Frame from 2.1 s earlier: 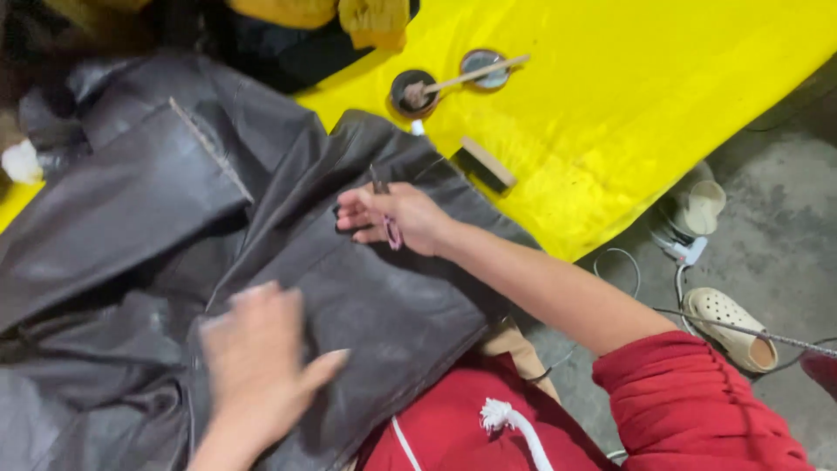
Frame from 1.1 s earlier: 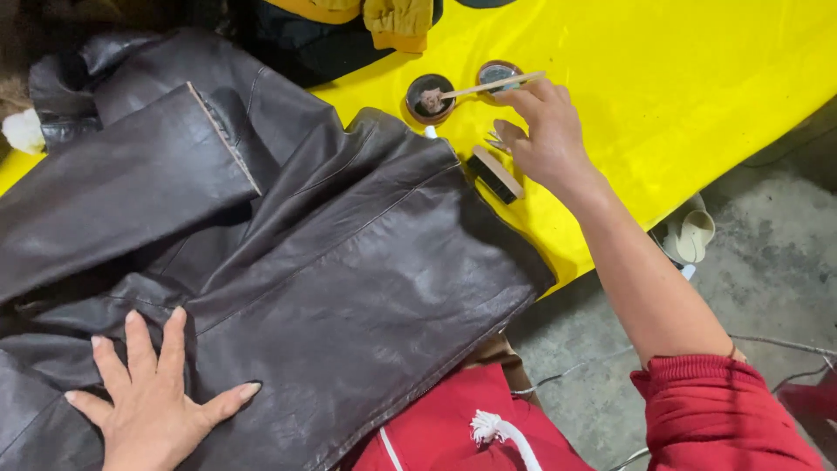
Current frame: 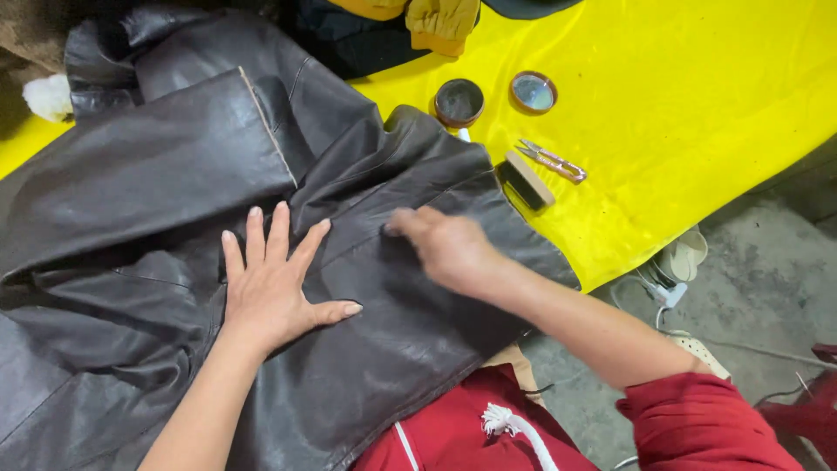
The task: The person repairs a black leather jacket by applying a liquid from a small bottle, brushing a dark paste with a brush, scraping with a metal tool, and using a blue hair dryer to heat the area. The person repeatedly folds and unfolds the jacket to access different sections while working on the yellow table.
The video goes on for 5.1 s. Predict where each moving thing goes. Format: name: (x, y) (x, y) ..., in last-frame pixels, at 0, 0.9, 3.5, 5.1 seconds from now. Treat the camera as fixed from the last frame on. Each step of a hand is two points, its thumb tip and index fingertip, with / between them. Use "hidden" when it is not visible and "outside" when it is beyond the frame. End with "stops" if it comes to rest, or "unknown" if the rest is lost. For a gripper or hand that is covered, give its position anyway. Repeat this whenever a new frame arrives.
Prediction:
wooden stick dauber with cloth tip: (398, 228) (385, 246) (509, 117) (509, 117)
left hand: (357, 312)/(322, 226) (360, 313)/(324, 228) (172, 455)/(154, 429) unknown
right hand: (416, 247)/(385, 234) (402, 251)/(377, 244) (446, 244)/(438, 233) (436, 263)/(427, 249)

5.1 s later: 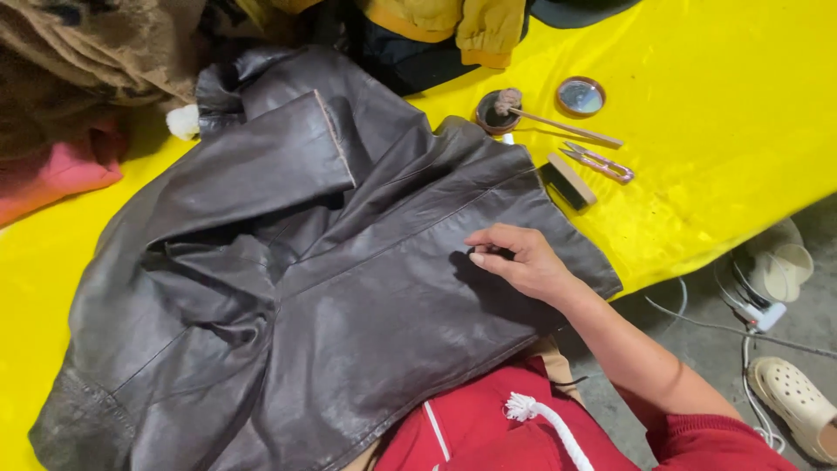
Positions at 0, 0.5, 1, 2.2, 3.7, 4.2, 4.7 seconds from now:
black leather jacket: (307, 255) (307, 255) (307, 255) (319, 219) (335, 211) stops
wooden stick dauber with cloth tip: (555, 124) (555, 124) (555, 124) (555, 124) (555, 124) (546, 120) (521, 136)
right hand: (475, 257)/(467, 244) (394, 300)/(402, 238) (421, 265)/(415, 216) (368, 306)/(347, 258) (546, 160)/(551, 172) (522, 114)/(502, 93) (521, 130)/(479, 133)

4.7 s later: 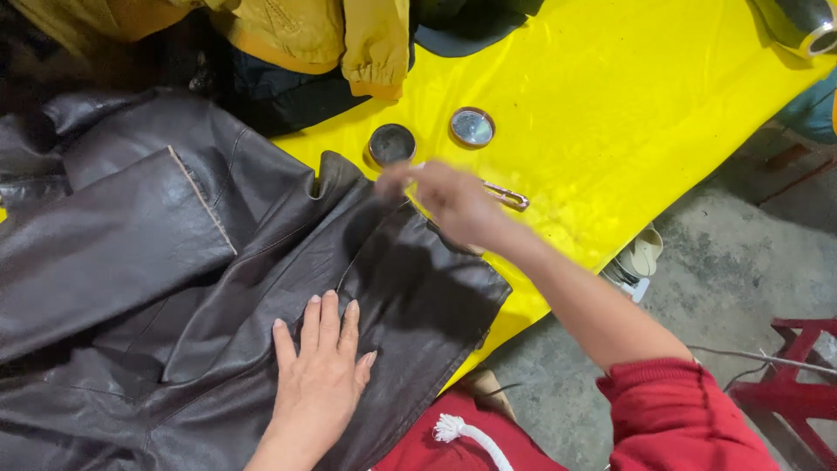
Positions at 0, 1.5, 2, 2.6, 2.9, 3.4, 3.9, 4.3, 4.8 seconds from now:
black leather jacket: (216, 294) (211, 302) (198, 307) (191, 304) (189, 305) (187, 307) (195, 304) (188, 308) (179, 310)
wooden stick dauber with cloth tip: (425, 188) (455, 169) stops
left hand: (370, 354)/(352, 306) (334, 299)/(309, 258) (291, 259)/(290, 265) (324, 232)/(331, 243) (314, 225)/(313, 229) (311, 260)/(316, 240) (303, 272)/(314, 271) (314, 296)/(281, 328) (249, 291)/(247, 293)
right hand: (424, 182)/(380, 189) (388, 299)/(368, 294) (379, 275)/(375, 255) (354, 263)/(353, 253) (364, 274)/(352, 258) (351, 285)/(335, 257) (364, 270)/(338, 248) (360, 266)/(364, 230) (351, 281)/(344, 267)

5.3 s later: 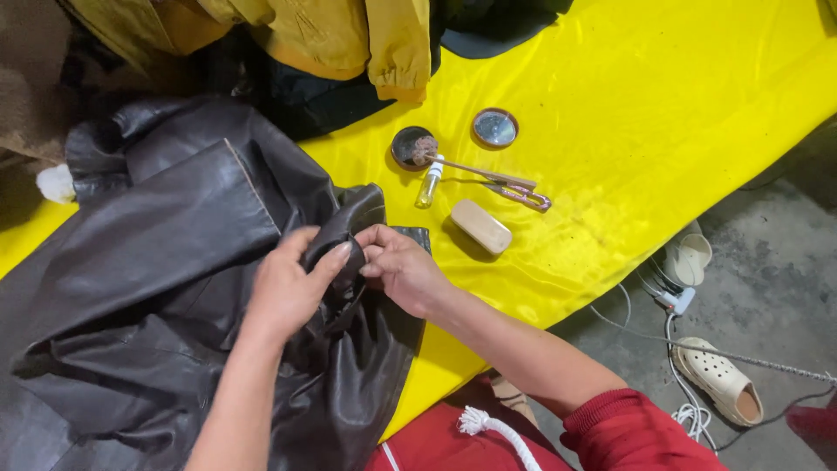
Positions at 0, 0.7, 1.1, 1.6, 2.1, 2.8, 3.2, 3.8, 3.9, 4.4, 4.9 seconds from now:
black leather jacket: (222, 288) (235, 282) (233, 281) (231, 289) (229, 290) (234, 288) (235, 287) (233, 286) (233, 287) (235, 284) (240, 281)
wooden stick dauber with cloth tip: (473, 170) (473, 170) (460, 167) (405, 229) (404, 231) (395, 244) (396, 238) (382, 274) (386, 269) (408, 269) (439, 232)
left hand: (342, 247)/(326, 236) (355, 268)/(328, 243) (358, 265)/(332, 241) (361, 264)/(338, 244) (351, 271)/(345, 244) (321, 235)/(328, 246) (320, 236)/(329, 250) (364, 282)/(340, 242) (356, 288)/(342, 245) (349, 280)/(340, 242) (391, 297)/(369, 224)
right hand: (366, 272)/(355, 245) (382, 263)/(365, 244) (448, 169)/(427, 140) (363, 242)/(330, 239) (352, 246)/(333, 248) (348, 263)/(328, 268) (351, 256)/(331, 264) (370, 296)/(372, 244) (377, 288)/(372, 239) (380, 279)/(373, 236) (380, 246)/(364, 226)

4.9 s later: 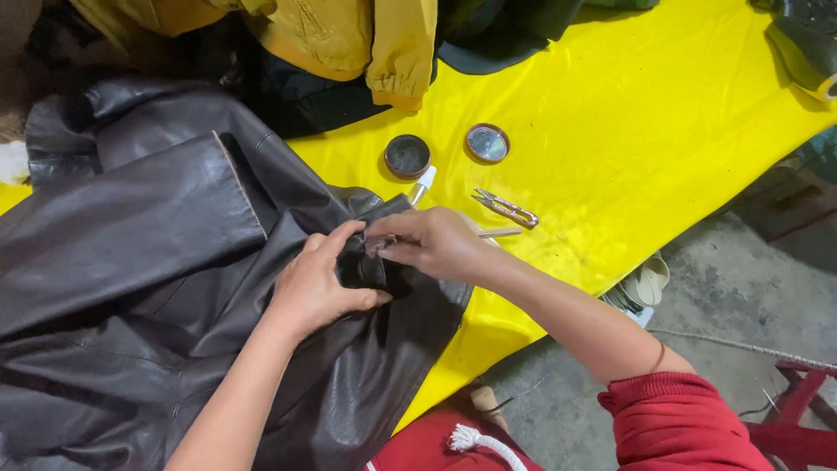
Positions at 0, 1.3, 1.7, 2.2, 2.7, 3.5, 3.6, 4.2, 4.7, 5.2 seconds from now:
wooden stick dauber with cloth tip: (442, 239) (443, 240) (437, 243) (450, 265) (435, 255) (456, 285) (454, 291) (459, 275) (437, 316) (442, 324)
left hand: (384, 304)/(362, 227) (377, 313)/(355, 232) (374, 321)/(347, 223) (355, 306)/(363, 237) (350, 312)/(330, 246) (383, 343)/(336, 268) (365, 331)/(335, 265) (363, 347)/(367, 291) (359, 354)/(354, 281) (368, 358)/(351, 273)
right hand: (378, 251)/(361, 229) (373, 263)/(384, 259) (361, 260)/(359, 256) (379, 278)/(380, 277) (365, 262)/(364, 263) (385, 312)/(385, 311) (385, 315)/(379, 321) (393, 293)/(380, 290) (367, 338)/(362, 338) (380, 324)/(369, 317)

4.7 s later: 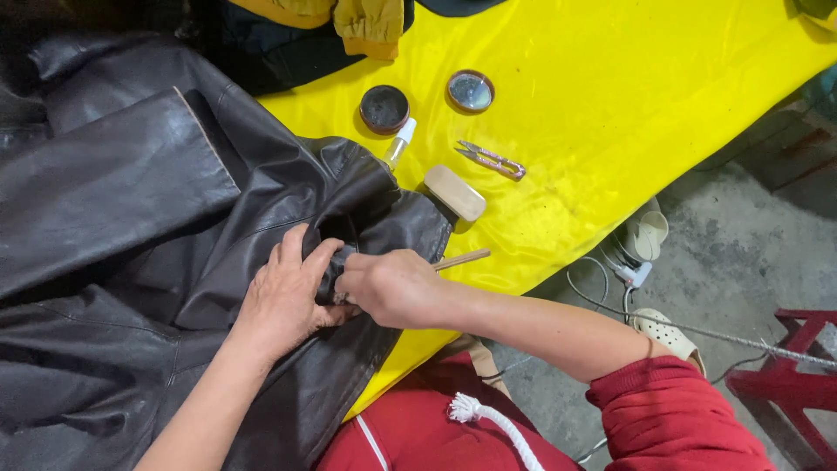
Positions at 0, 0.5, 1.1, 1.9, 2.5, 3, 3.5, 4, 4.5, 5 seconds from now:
wooden stick dauber with cloth tip: (416, 273) (417, 280) (453, 117) (415, 105) stops
small spray bottle with white cap: (400, 141) (400, 141) (400, 141) (399, 137) (382, 196) (363, 170) (353, 260) (357, 212) (415, 103) (425, 145)
left hand: (344, 318)/(336, 245) (353, 321)/(331, 237) (355, 313)/(329, 233) (346, 290)/(327, 229) (354, 277)/(335, 198) (346, 278)/(338, 199) (336, 307)/(330, 210) (344, 311)/(332, 211) (348, 263)/(323, 195) (333, 245)/(321, 192)
right hand: (349, 301)/(345, 301) (360, 286)/(349, 279) (402, 117)/(386, 105) (380, 149)/(409, 131) (388, 211)/(365, 170) (354, 187)/(336, 147) (348, 271)/(319, 246) (349, 227)/(325, 186) (407, 120)/(400, 92) (460, 142)/(457, 117)

